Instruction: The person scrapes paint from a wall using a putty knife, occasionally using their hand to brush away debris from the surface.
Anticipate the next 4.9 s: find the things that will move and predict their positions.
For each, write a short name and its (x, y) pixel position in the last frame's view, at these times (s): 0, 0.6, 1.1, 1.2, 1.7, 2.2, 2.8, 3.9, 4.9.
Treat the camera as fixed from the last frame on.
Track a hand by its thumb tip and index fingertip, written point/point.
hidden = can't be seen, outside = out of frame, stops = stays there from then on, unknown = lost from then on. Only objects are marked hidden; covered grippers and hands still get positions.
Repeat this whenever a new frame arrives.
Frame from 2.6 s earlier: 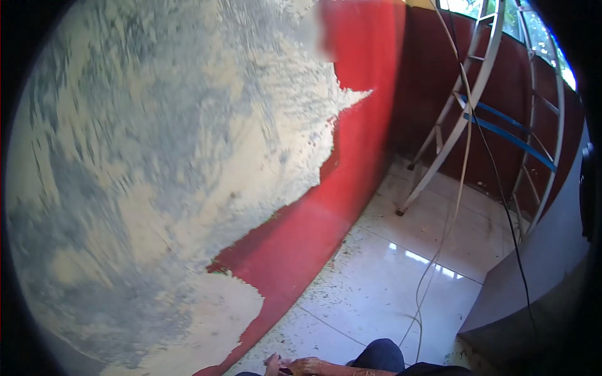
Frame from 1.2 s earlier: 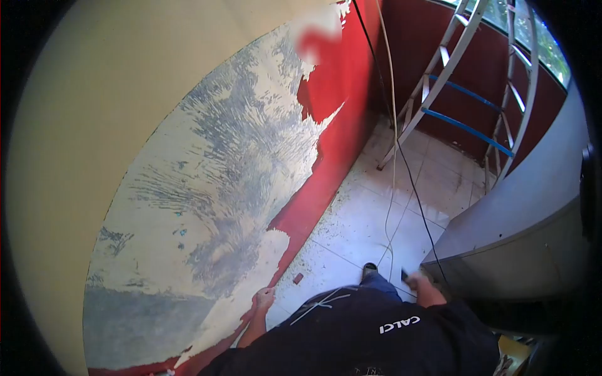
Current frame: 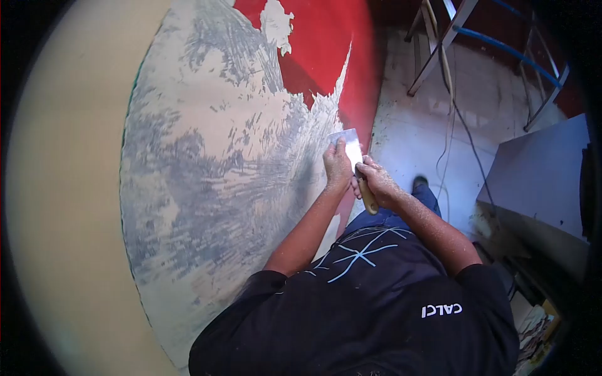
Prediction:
putty knife with metal blade: (358, 169) (336, 140) (337, 133) (336, 130) (337, 127) (337, 125) (339, 122) (339, 111) (338, 114)
left hand: (339, 139)/(352, 141) (326, 119)/(337, 128) (326, 114)/(339, 122) (326, 115)/(339, 122) (326, 110)/(338, 118) (326, 110)/(338, 116) (327, 106)/(340, 112) (327, 96)/(342, 102) (323, 92)/(338, 98)
right hand: (358, 164)/(354, 167) (342, 143)/(339, 156) (343, 139)/(345, 154) (343, 139)/(345, 154) (343, 137)/(346, 152) (343, 135)/(346, 151) (344, 133)/(351, 146) (345, 120)/(352, 136) (344, 123)/(353, 136)

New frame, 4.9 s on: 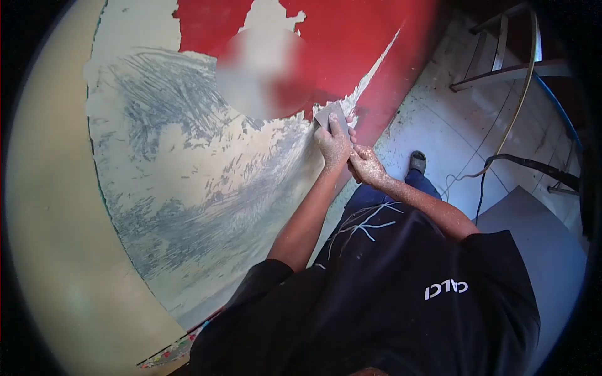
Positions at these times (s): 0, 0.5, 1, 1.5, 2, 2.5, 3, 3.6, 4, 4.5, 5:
putty knife with metal blade: (343, 135) (340, 129) (459, 157) (406, 207) (420, 176) (436, 136) (347, 153) (335, 152) (332, 151) (333, 143) (334, 139)
left hand: (333, 108)/(350, 115) (333, 113)/(346, 121) (325, 200)/(322, 199) (364, 178)/(334, 156) (392, 113)/(383, 101) (382, 126)/(370, 121) (326, 134)/(336, 137) (322, 132)/(339, 137) (322, 130)/(338, 134) (323, 127)/(341, 131) (324, 120)/(339, 123)
right hand: (347, 145)/(352, 161) (346, 147)/(344, 151) (454, 165)/(461, 158) (409, 216)/(416, 208) (442, 171)/(448, 163) (442, 149)/(441, 151) (348, 160)/(349, 167) (340, 161)/(338, 166) (336, 157)/(335, 166) (340, 150)/(338, 164) (341, 143)/(340, 159)

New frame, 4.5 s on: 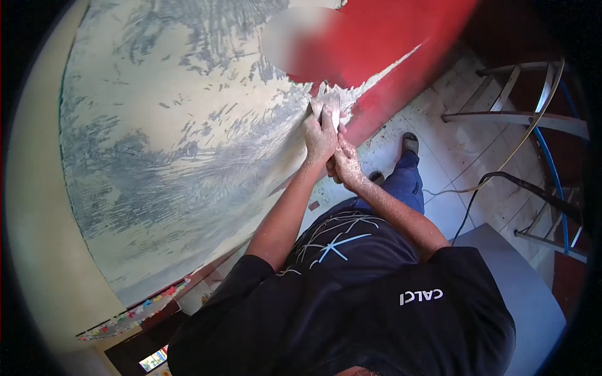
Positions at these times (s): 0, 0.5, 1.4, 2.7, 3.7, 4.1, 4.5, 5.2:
putty knife with metal blade: (331, 130) (334, 125) (340, 119) (341, 124) (344, 131) (429, 124) (443, 152) (418, 175)
left hand: (327, 109)/(343, 119) (331, 102)/(344, 110) (335, 98)/(347, 105) (334, 98)/(348, 105) (337, 113)/(341, 117) (352, 103)/(328, 76) (372, 136)/(355, 105) (387, 208)/(379, 204)
right hand: (336, 139)/(329, 154) (340, 132)/(333, 149) (344, 132)/(339, 146) (344, 137)/(338, 131) (350, 145)/(347, 159) (416, 134)/(417, 141) (428, 164)/(428, 169) (416, 191)/(417, 194)

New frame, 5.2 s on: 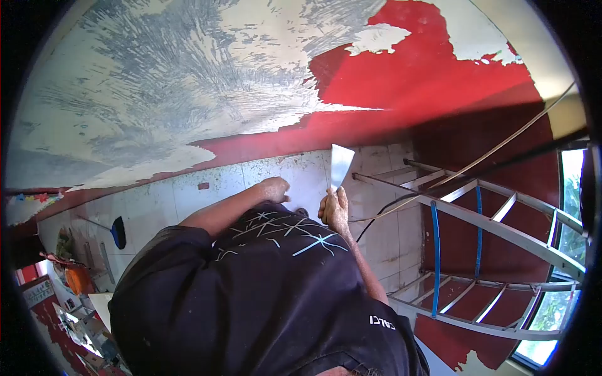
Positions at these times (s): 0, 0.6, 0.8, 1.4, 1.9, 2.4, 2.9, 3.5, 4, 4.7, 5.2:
putty knife with metal blade: (337, 180) (346, 198) (343, 198) (349, 205) (333, 161) (307, 126) (296, 118) (294, 119) (299, 118) stops
left hand: (292, 200)/(285, 196) (322, 166)/(327, 182) (323, 165)/(326, 183) (339, 180)/(339, 192) (333, 146)/(340, 153) (311, 113)/(314, 123) (302, 109)/(301, 119) (305, 105)/(303, 115) stops
right hand: (330, 191)/(328, 194) (342, 208)/(342, 212) (340, 210)/(340, 212) (345, 214)/(346, 218) (335, 170)/(322, 174) (313, 136)/(307, 130) (297, 131)/(303, 121) (298, 128)/(288, 127) (299, 130)/(300, 123) stops

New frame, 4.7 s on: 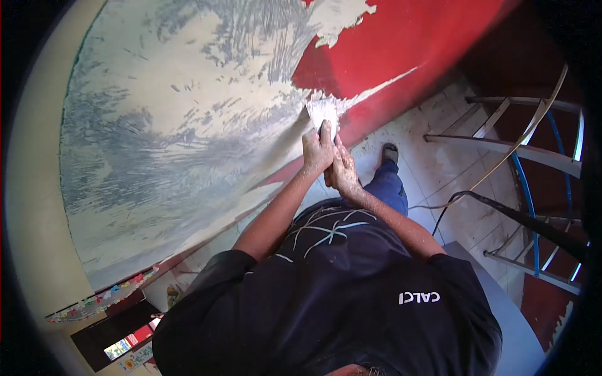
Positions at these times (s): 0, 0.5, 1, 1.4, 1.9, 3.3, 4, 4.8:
right hand: (334, 148)/(333, 134) (333, 146)/(332, 133) (334, 146)/(333, 133) (334, 146)/(333, 133) (334, 144)/(333, 130) (333, 149)/(323, 153) (333, 143)/(326, 156) (330, 144)/(323, 146)

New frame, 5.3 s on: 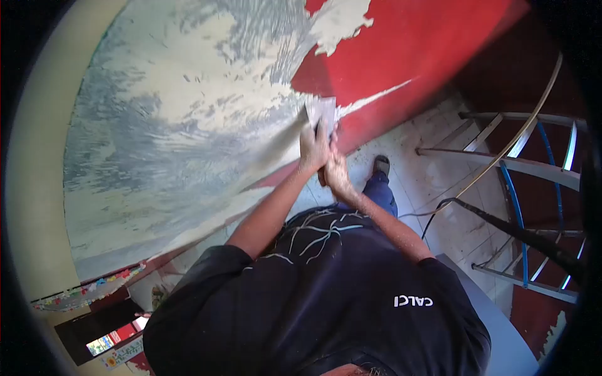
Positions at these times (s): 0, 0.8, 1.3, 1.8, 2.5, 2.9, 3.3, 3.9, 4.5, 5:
putty knife with metal blade: (324, 133) (400, 202) (404, 206) (418, 221) (412, 238) (414, 241) (406, 240) (379, 234) (326, 168) (307, 145)
left hand: (324, 120)/(335, 129) (300, 207)/(297, 206) (317, 226)/(310, 228) (346, 244)/(341, 243) (384, 229)/(393, 218) (384, 246)/(397, 228) (392, 242)/(399, 230) (375, 219)/(388, 211) (323, 142)/(334, 138) (309, 127)/(318, 125)
right hand: (328, 151)/(323, 147) (398, 206)/(401, 209) (402, 214)/(408, 213) (418, 227)/(422, 219) (416, 252)/(417, 235) (418, 254)/(416, 242) (410, 248)/(404, 250) (389, 251)/(388, 251) (341, 189)/(332, 196) (319, 161)/(312, 161)

